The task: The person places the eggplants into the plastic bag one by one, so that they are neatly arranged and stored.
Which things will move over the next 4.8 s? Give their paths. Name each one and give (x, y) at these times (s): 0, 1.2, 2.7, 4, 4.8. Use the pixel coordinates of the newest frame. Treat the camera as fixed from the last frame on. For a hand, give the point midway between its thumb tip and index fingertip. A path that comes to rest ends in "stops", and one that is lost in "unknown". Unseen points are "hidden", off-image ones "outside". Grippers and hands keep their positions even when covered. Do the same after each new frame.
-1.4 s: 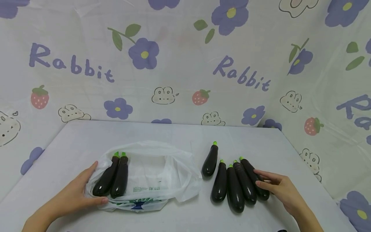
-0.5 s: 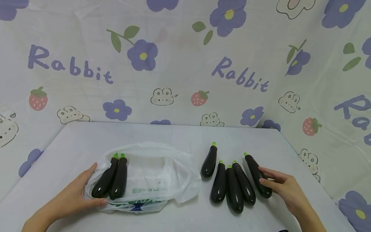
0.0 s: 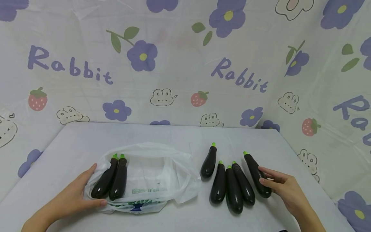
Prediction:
dark purple eggplant: (257, 175) (255, 173) (230, 175) (180, 185) (160, 183)
right hand: (255, 167) (252, 166) (231, 168) (187, 178) (168, 173)

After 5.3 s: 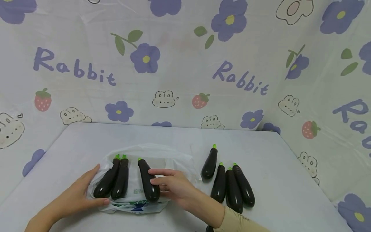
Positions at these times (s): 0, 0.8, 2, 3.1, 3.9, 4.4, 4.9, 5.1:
dark purple eggplant: (148, 180) (140, 181) (135, 178) stops
right hand: (157, 170) (146, 174) (144, 171) (145, 171) stops

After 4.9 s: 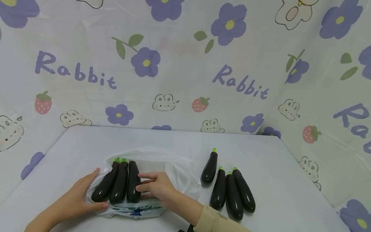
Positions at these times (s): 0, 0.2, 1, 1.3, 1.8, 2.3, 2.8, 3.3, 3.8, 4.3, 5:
right hand: (145, 175) (146, 177) (192, 173) (210, 171) (235, 169) (246, 171) (246, 174) (244, 175) (243, 176) (243, 177) (241, 178)

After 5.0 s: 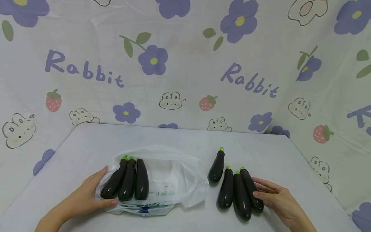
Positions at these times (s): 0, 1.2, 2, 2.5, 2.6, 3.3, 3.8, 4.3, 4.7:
dark purple eggplant: (252, 190) (252, 190) (252, 190) (254, 190) (254, 190) (256, 188) (258, 185) stops

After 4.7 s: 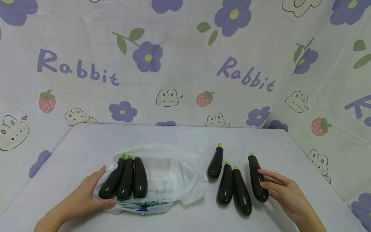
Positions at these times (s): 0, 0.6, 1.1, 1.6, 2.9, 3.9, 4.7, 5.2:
dark purple eggplant: (258, 178) (257, 177) (256, 175) (244, 175) (212, 183) (178, 183) (157, 176) (155, 176)
right hand: (254, 170) (254, 169) (256, 168) (245, 167) (218, 176) (185, 174) (164, 167) (161, 166)

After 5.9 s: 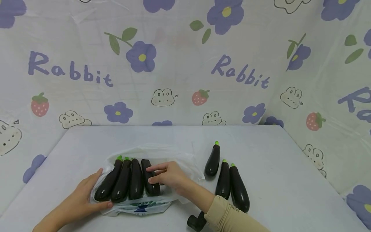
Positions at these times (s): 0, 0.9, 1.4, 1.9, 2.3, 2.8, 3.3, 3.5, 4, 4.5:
right hand: (155, 170) (155, 170) (156, 170) (155, 170) (153, 171) (170, 173) (224, 161) (239, 162) (242, 169) (242, 171)

